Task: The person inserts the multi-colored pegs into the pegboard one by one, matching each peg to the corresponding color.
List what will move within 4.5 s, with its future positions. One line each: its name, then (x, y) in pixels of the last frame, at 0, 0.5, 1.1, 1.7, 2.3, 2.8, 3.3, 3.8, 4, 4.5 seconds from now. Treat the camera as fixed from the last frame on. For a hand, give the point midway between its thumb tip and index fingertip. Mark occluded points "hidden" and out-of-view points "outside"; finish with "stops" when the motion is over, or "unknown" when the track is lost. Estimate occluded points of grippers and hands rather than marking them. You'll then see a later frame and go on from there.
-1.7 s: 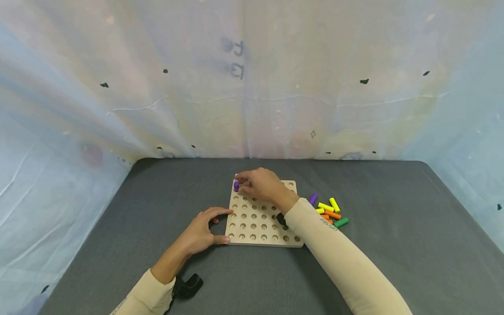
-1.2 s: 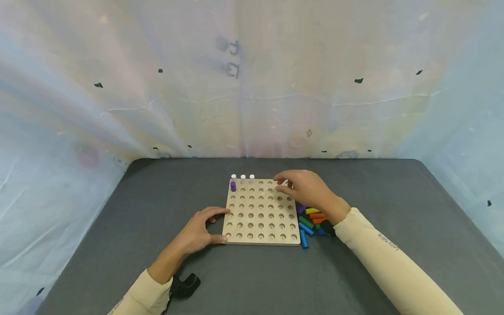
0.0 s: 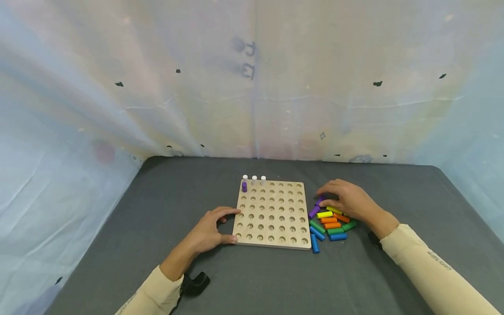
purple peg: (320, 201) (318, 200) (316, 198) (320, 191) (321, 191) (315, 192) (311, 196) (280, 182) (271, 179) (256, 184)
right hand: (316, 201) (316, 201) (314, 200) (317, 195) (316, 194) (312, 195) (308, 199) (276, 187) (265, 184) (251, 189)

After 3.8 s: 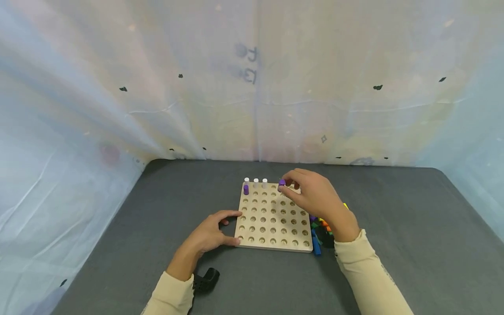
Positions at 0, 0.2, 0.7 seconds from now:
purple peg: (282, 185) (272, 182) (258, 187)
right hand: (278, 189) (267, 187) (253, 192)

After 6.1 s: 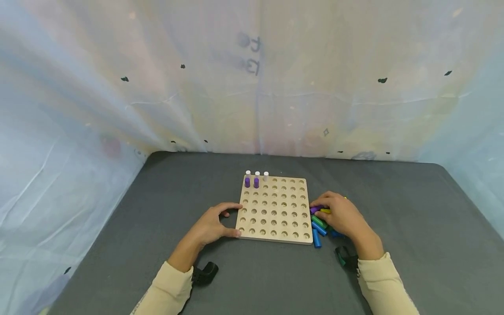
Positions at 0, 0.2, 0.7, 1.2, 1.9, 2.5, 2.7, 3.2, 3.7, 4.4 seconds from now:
purple peg: (315, 209) (315, 209) (315, 209) (316, 208) (313, 200) (305, 200) (296, 199) (273, 196) (268, 182) (265, 182)
right hand: (310, 211) (310, 211) (311, 211) (312, 211) (310, 203) (301, 202) (291, 201) (269, 198) (263, 185) (262, 185)

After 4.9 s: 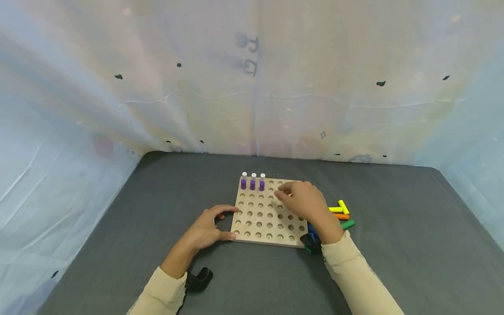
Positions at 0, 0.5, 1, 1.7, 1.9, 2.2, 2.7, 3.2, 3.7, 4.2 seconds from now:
yellow peg: (343, 207) (343, 207) (343, 207) (342, 205) (343, 206) (344, 206) (344, 207) (347, 205) (344, 201) (336, 198)

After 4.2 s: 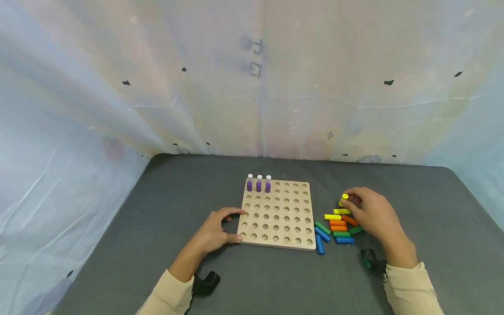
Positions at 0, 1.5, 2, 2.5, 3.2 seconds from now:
yellow peg: (343, 199) (280, 198) (263, 190) (255, 192) (247, 194)
right hand: (341, 201) (274, 201) (259, 193) (250, 195) (247, 198)

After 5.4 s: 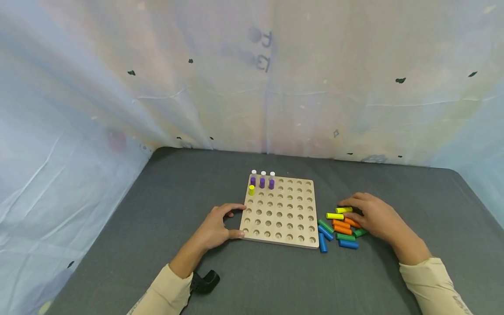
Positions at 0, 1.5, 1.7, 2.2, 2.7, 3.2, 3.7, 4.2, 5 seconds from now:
yellow peg: (344, 210) (336, 202) (329, 203) (314, 200) (284, 196) (278, 200) (277, 205) (290, 196) (273, 191)
right hand: (340, 212) (334, 204) (327, 206) (311, 203) (281, 199) (275, 202) (273, 208) (284, 198) (271, 194)

